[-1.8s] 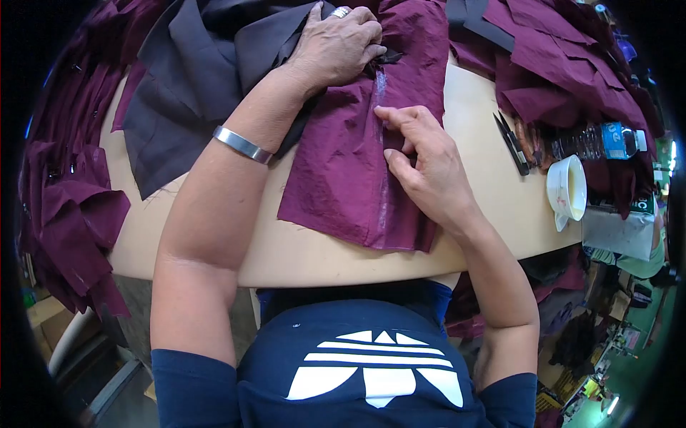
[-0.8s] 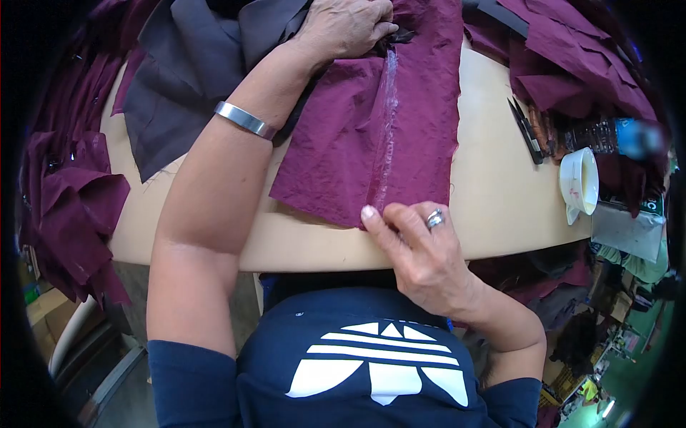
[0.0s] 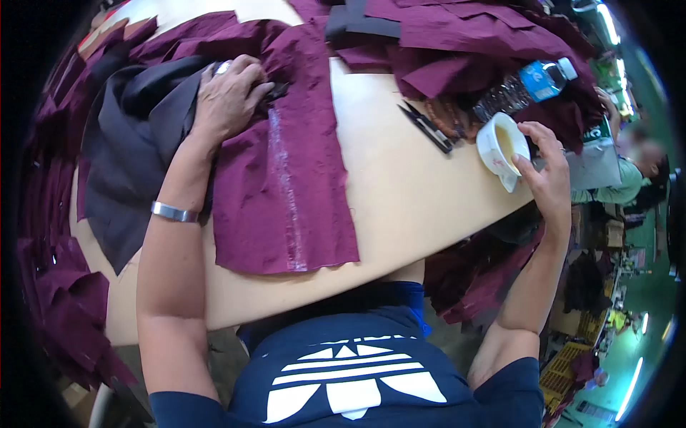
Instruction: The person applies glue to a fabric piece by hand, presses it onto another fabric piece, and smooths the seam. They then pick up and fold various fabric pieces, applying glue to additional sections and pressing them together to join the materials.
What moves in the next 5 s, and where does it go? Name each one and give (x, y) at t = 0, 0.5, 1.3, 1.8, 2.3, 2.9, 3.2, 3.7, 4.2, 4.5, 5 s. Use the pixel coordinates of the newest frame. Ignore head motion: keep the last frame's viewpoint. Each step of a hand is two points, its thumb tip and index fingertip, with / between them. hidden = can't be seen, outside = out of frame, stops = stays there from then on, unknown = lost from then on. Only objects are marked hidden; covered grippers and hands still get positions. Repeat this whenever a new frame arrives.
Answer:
maroon fabric piece with dark gray lining: (230, 139) (226, 135) (226, 148) (222, 158) (229, 152) (227, 151) (226, 151) (224, 150) stops
left hand: (267, 84)/(257, 80) (269, 83)/(257, 80) (269, 79)/(256, 78) (225, 131)/(238, 120) (223, 151)/(249, 120) (204, 136)/(220, 129) (204, 144)/(230, 133) (204, 146)/(227, 135) (202, 143)/(224, 136) (204, 141)/(223, 135) (208, 139)/(223, 134)
right hand: (515, 162)/(520, 130) (500, 181)/(505, 151) (275, 134)/(263, 103) (291, 137)/(279, 119) (294, 130)/(283, 116) (296, 131)/(282, 112) (291, 134)/(272, 116) (289, 138)/(272, 116) (299, 149)/(272, 145) (303, 174)/(273, 169) (310, 211)/(283, 205)

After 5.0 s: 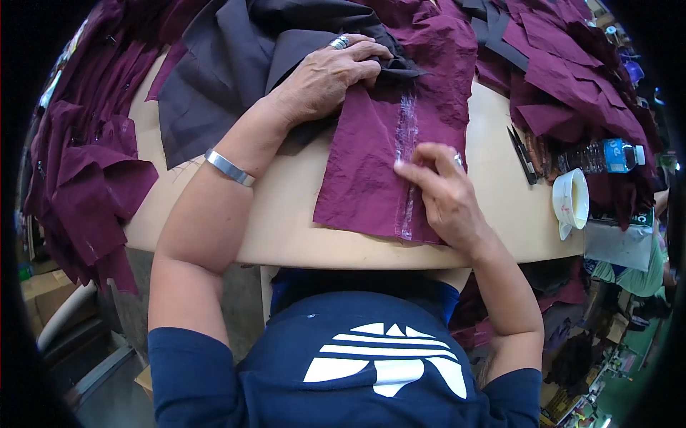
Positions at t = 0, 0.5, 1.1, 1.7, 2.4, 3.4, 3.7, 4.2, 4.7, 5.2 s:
maroon fabric piece with dark gray lining: (352, 96) (349, 98) (352, 95) (352, 79) (337, 63) (309, 28) (329, 40) (328, 119) (335, 124) (349, 127)
left hand: (343, 78)/(363, 80) (349, 76)/(363, 78) (351, 77)/(362, 78) (351, 81)/(370, 75) (392, 48)/(396, 25) (397, 100)/(400, 81) (399, 140)/(407, 137) (361, 237)/(378, 222) (341, 203)/(370, 188) (339, 218)/(361, 207)
right hand: (423, 184)/(404, 168) (415, 238)/(400, 223) (421, 195)/(406, 180) (465, 156)/(441, 137) (513, 103)/(533, 69) (497, 107)/(509, 70) (506, 99)/(520, 69) (411, 194)/(421, 83) (435, 130)/(436, 68) (431, 122)/(427, 63)

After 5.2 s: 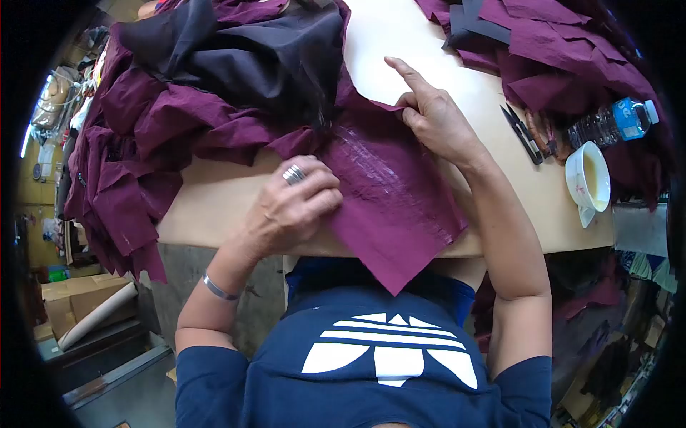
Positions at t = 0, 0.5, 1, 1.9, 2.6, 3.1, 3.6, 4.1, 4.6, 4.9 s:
maroon fabric piece with dark gray lining: (319, 126) (314, 114) (314, 114) (329, 116) (326, 122) (328, 124) (329, 122) stops
left hand: (320, 208)/(336, 196) (311, 168)/(333, 151) (358, 181)/(368, 160) (405, 174)/(407, 151) (396, 167)/(402, 147) (414, 172)/(421, 157) (418, 168)/(421, 164) (424, 175)/(429, 165) (425, 169)/(424, 162) (422, 174)/(431, 171)
right hand: (405, 111)/(389, 56) (362, 80)/(352, 34) (431, 136)/(402, 81) (450, 124)/(434, 82) (450, 122)/(434, 88) (451, 122)/(435, 89) (449, 122)/(433, 90) (448, 120)/(432, 90) stops

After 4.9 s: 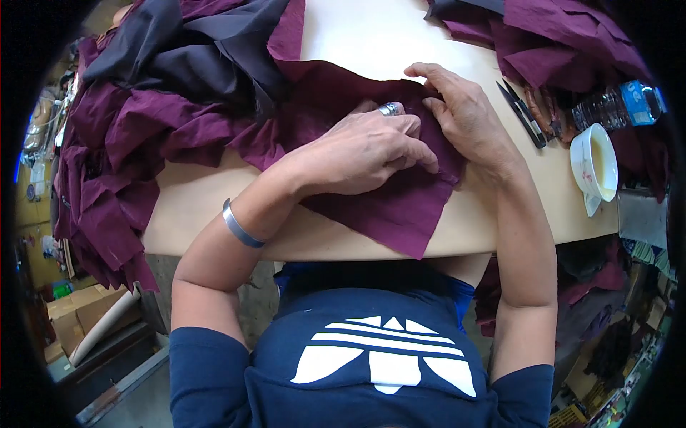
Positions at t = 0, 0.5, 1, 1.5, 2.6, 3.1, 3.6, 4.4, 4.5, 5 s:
left hand: (407, 165)/(418, 161) (407, 172)/(445, 181) (407, 169)/(412, 157) (382, 153)/(393, 150) (387, 165)/(391, 156) (371, 158)/(376, 151) (359, 154)/(365, 151) (339, 154)/(355, 146) (330, 152)/(341, 141) (319, 148)/(332, 139)
right hand: (430, 99)/(412, 71) (429, 99)/(413, 72) (430, 97)/(411, 72) (428, 98)/(410, 72) (420, 99)/(402, 69) (424, 93)/(397, 68) (415, 97)/(398, 71) (423, 93)/(401, 73) stops

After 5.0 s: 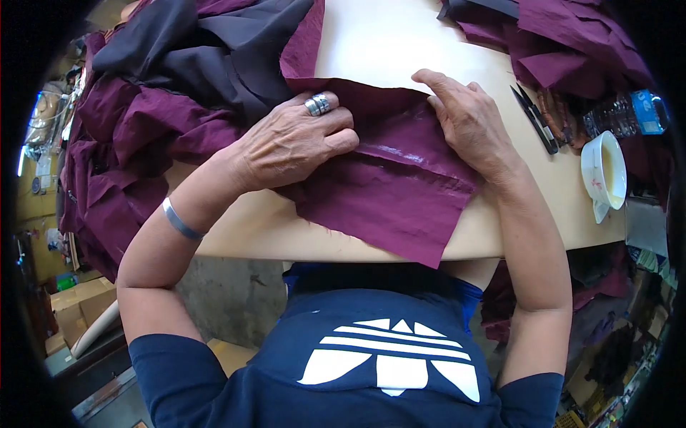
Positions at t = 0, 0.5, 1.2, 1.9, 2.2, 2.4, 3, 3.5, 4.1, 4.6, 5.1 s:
maroon fabric piece with dark gray lining: (303, 109) (302, 108) (299, 110) (296, 109) (284, 103) (285, 103) (291, 104) stops
left hand: (334, 148)/(347, 139) (323, 144)/(334, 139) (310, 147)/(321, 141) (295, 139)/(304, 129) (270, 115)/(277, 105) (330, 151)/(344, 134) (371, 166)/(410, 149) (373, 171)/(408, 160) (383, 183)/(424, 170) (392, 190)/(429, 174) (406, 191)/(445, 179)
right hand: (434, 94)/(417, 76) (434, 93)/(418, 77) (433, 96)/(419, 77) (436, 97)/(422, 76) (419, 102)/(405, 79) (414, 102)/(402, 73) (425, 97)/(411, 48) (436, 102)/(417, 51) (432, 101)/(411, 61) stops

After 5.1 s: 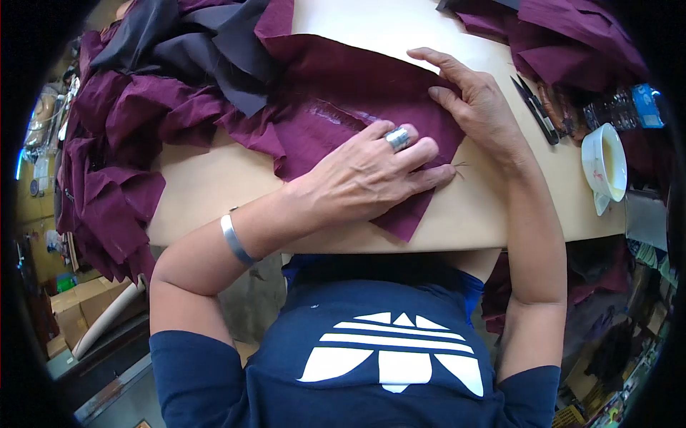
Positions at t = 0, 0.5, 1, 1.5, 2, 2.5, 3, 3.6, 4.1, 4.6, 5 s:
maroon fabric piece with dark gray lining: (289, 96) (301, 93) (293, 93) (289, 92) (290, 95) (286, 96) (289, 95) (287, 95) (286, 97) (297, 107) (299, 109)
left hand: (407, 180)/(447, 167) (385, 165)/(421, 150) (383, 169)/(421, 153) (362, 156)/(394, 139) (368, 165)/(407, 145) (388, 170)/(416, 148) (345, 156)/(376, 133) (331, 145)/(354, 117) (347, 163)/(389, 144) (328, 161)/(356, 132) (333, 169)/(373, 147)
right hand: (433, 90)/(413, 53) (434, 90)/(414, 50) (435, 94)/(413, 55) (416, 82)/(393, 41) (414, 82)/(392, 43) (417, 90)/(391, 44) (398, 82)/(368, 35) (398, 80)/(371, 41) (390, 81)/(350, 34) (379, 96)/(354, 39) (384, 94)/(356, 46)

